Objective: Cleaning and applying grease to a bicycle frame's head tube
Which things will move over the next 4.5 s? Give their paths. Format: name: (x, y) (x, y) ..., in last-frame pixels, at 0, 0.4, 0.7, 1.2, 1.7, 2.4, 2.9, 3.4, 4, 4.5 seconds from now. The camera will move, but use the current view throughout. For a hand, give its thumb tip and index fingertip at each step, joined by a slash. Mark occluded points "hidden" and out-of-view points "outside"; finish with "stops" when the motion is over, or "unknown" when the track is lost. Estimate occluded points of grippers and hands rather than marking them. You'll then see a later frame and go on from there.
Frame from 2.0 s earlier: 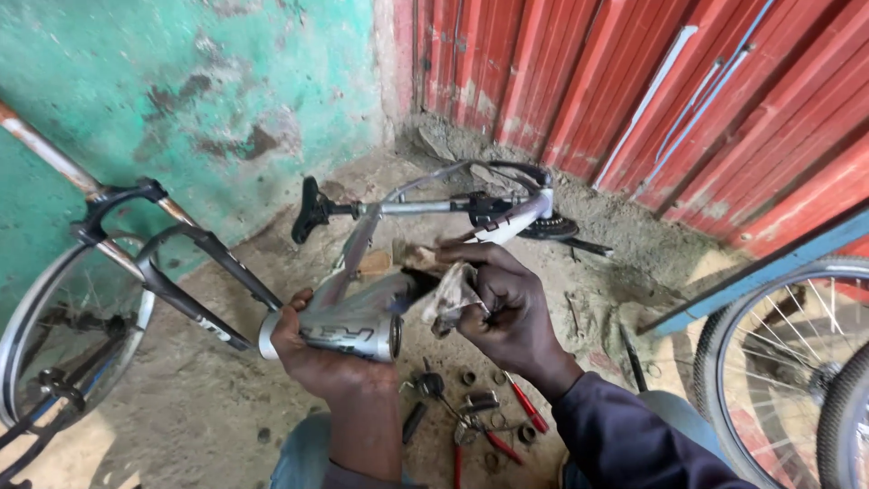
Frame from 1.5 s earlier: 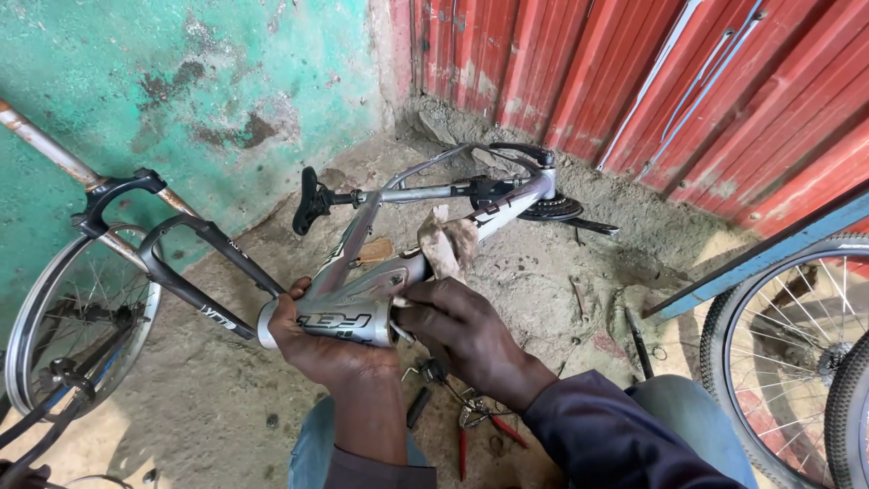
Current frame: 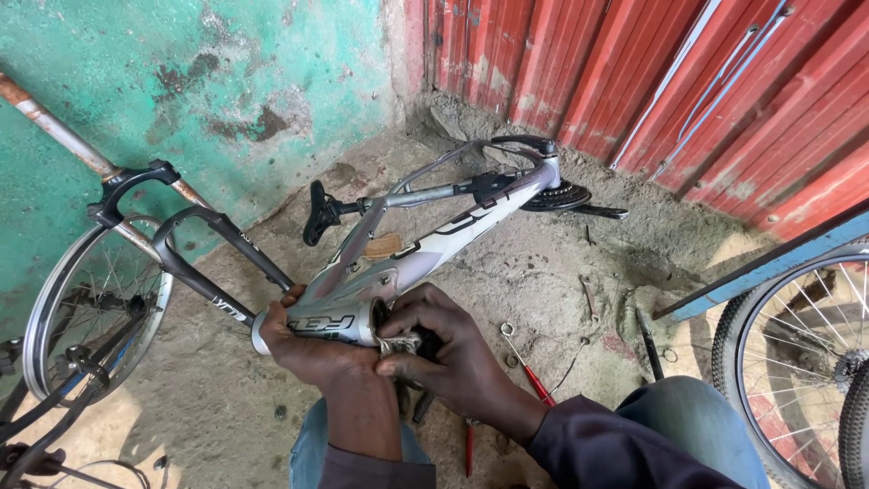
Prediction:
dirty rag: (403, 364) (423, 377) (410, 364) (404, 311) (444, 402) (426, 349) (417, 383) (423, 386) (403, 385) (416, 396)
left hand: (280, 305)/(298, 295) (286, 294)/(301, 292) (293, 289)/(306, 287) (300, 276)/(307, 272) (289, 282)/(298, 284) (281, 290)/(292, 286) (297, 279)/(303, 278) (296, 281)/(301, 283) (292, 285)/(296, 287) (328, 278)/(318, 270)
right hand: (377, 368)/(381, 337) (394, 322)/(406, 323) (392, 304)/(401, 307) (387, 292)/(396, 299) (379, 319)/(394, 351) (420, 306)/(424, 311) (392, 323)/(382, 309) (390, 323)/(374, 323) (385, 350)/(384, 335) (401, 341)/(414, 337)

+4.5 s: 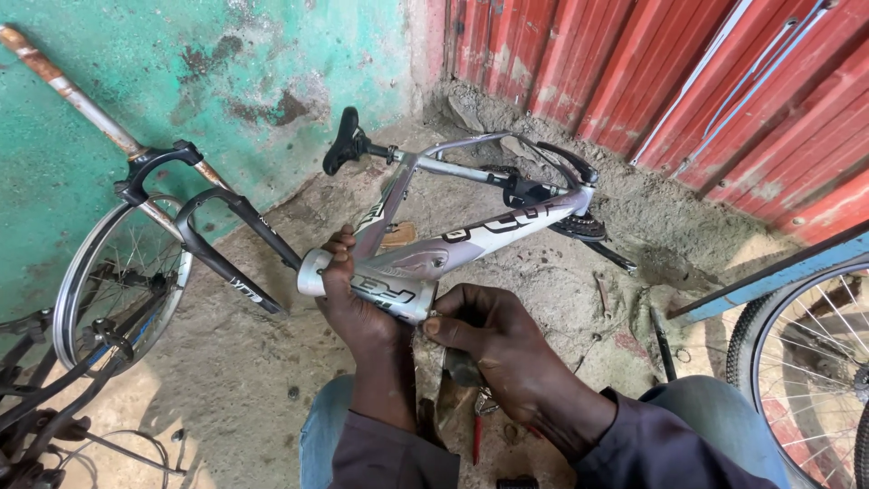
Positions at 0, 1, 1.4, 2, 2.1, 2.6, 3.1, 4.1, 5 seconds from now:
dirty rag: (440, 380) (437, 381) (429, 373) (436, 355) (434, 360) (441, 323) (459, 402) (441, 337) (446, 325)
left hand: (354, 262)/(344, 254) (340, 270)/(334, 265) (332, 271)/(331, 261) (341, 257)/(339, 263) (341, 255)/(338, 258) (359, 246)/(356, 256) (339, 257)/(336, 264) (351, 251)/(344, 257) (346, 254)/(343, 258)
right hand: (426, 326)/(439, 323) (413, 324)/(431, 332) (414, 339)/(420, 340) (430, 310)/(436, 295) (427, 314)/(433, 297) (440, 291)/(446, 288) (411, 307)/(416, 334) (440, 297)/(429, 302) (443, 295)/(439, 297)

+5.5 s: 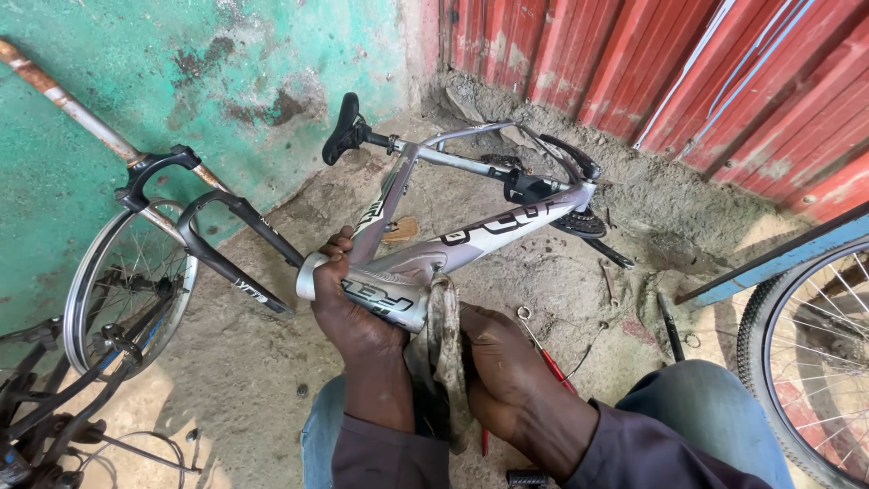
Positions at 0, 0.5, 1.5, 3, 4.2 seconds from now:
silver bicycle frame with black saddle: (460, 240) (459, 241) (460, 240) (475, 235) (584, 190)
dirty rag: (443, 356) (441, 353) (433, 341) (446, 337) (668, 280)
left hand: (349, 264)/(338, 256) (346, 265)/(337, 258) (348, 262)/(338, 255) (342, 268)/(335, 256) (628, 329)/(548, 259)
right hand: (431, 308)/(409, 309) (440, 321)/(421, 289) (431, 295)/(411, 274) (442, 311)/(450, 316) (706, 224)/(702, 236)

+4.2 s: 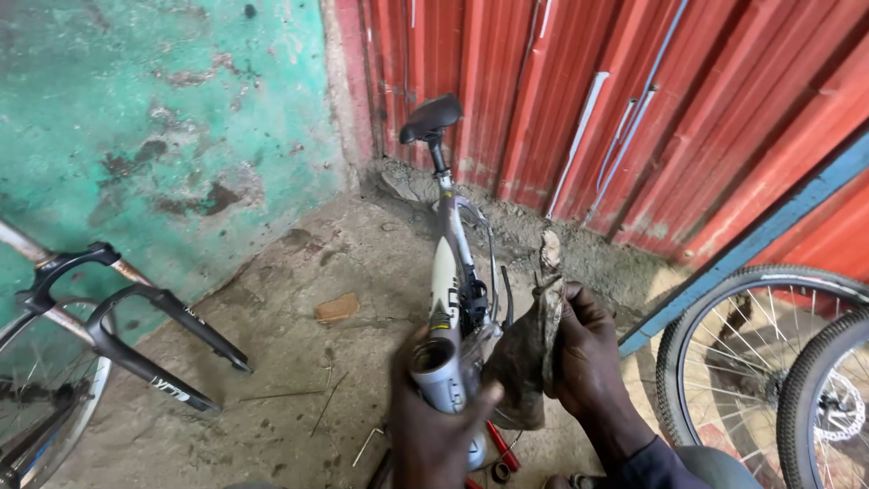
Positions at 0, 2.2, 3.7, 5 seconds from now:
silver bicycle frame with black saddle: (452, 272) (489, 312) (489, 297) (507, 286)
dirty rag: (530, 342) (495, 361) (362, 331) (371, 334)
left hand: (498, 391)/(431, 333) (336, 389)/(326, 370) (372, 346)/(363, 328) (383, 345)/(366, 319)
right hand: (551, 293)/(548, 303) (517, 270)/(512, 270) (320, 311)/(318, 308) (369, 305)/(341, 310)

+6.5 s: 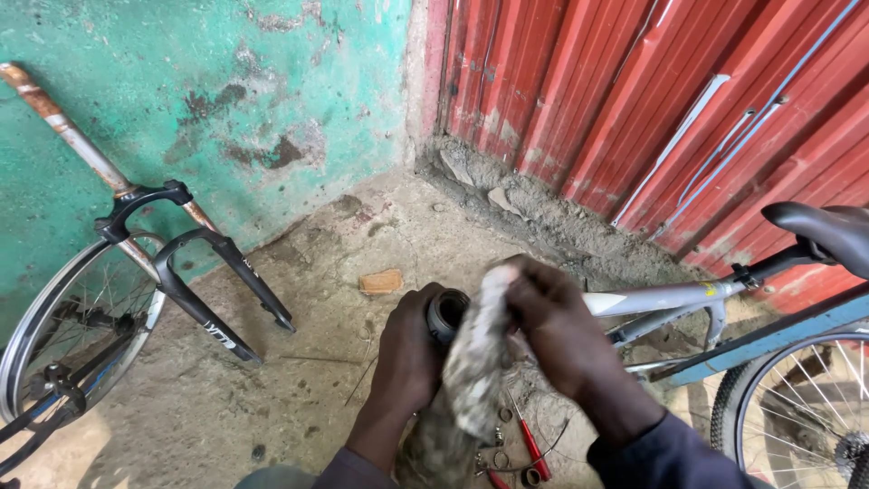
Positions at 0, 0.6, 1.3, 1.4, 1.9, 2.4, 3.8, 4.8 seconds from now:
silver bicycle frame with black saddle: (614, 307) (638, 302) (598, 305) (600, 306) (595, 306) (595, 309) (618, 310) (591, 334)
dirty rag: (468, 374) (529, 361) (479, 367) (481, 374) (480, 376) (475, 381) (508, 406) (525, 359)
left hand: (455, 328)/(455, 306) (491, 343)/(421, 252) (463, 345)/(448, 299) (469, 339)/(450, 306) (466, 338)/(450, 310) (463, 340)/(457, 315) (451, 333)/(448, 314) (474, 345)/(449, 316)
right hand: (498, 289)/(490, 290) (542, 292)/(544, 295) (458, 314)/(460, 294) (468, 307)/(465, 299) (457, 300)/(457, 295) (459, 305)/(469, 301) (465, 313)/(485, 337) (466, 300)/(463, 299)

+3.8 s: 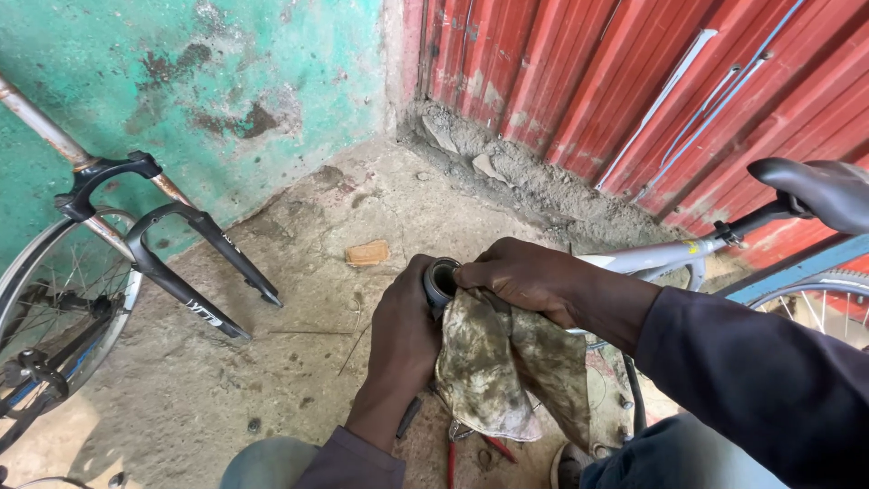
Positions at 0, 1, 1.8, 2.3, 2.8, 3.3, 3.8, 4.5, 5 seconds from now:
silver bicycle frame with black saddle: (614, 265) (588, 290) (584, 319) (597, 272) (606, 268) (678, 251) stops
dirty rag: (505, 364) (526, 315) (518, 326) (502, 374) (498, 345) (540, 326) (566, 334) (527, 375) (578, 368)
left hand: (447, 296)/(443, 277) (470, 307)/(444, 279) (471, 302)/(443, 275) (470, 302)/(443, 279) (463, 313)/(447, 271) (518, 299)/(499, 285) (547, 317)/(535, 317) (525, 312)/(522, 322) (554, 353)/(551, 345)
right hand: (459, 276)/(480, 299) (465, 260)/(461, 259) (474, 280)/(457, 295) (447, 291)/(455, 295) (479, 249)/(459, 249) (553, 254)/(551, 246) (619, 241)/(608, 234) (569, 304)/(552, 314) (550, 319)/(536, 309)

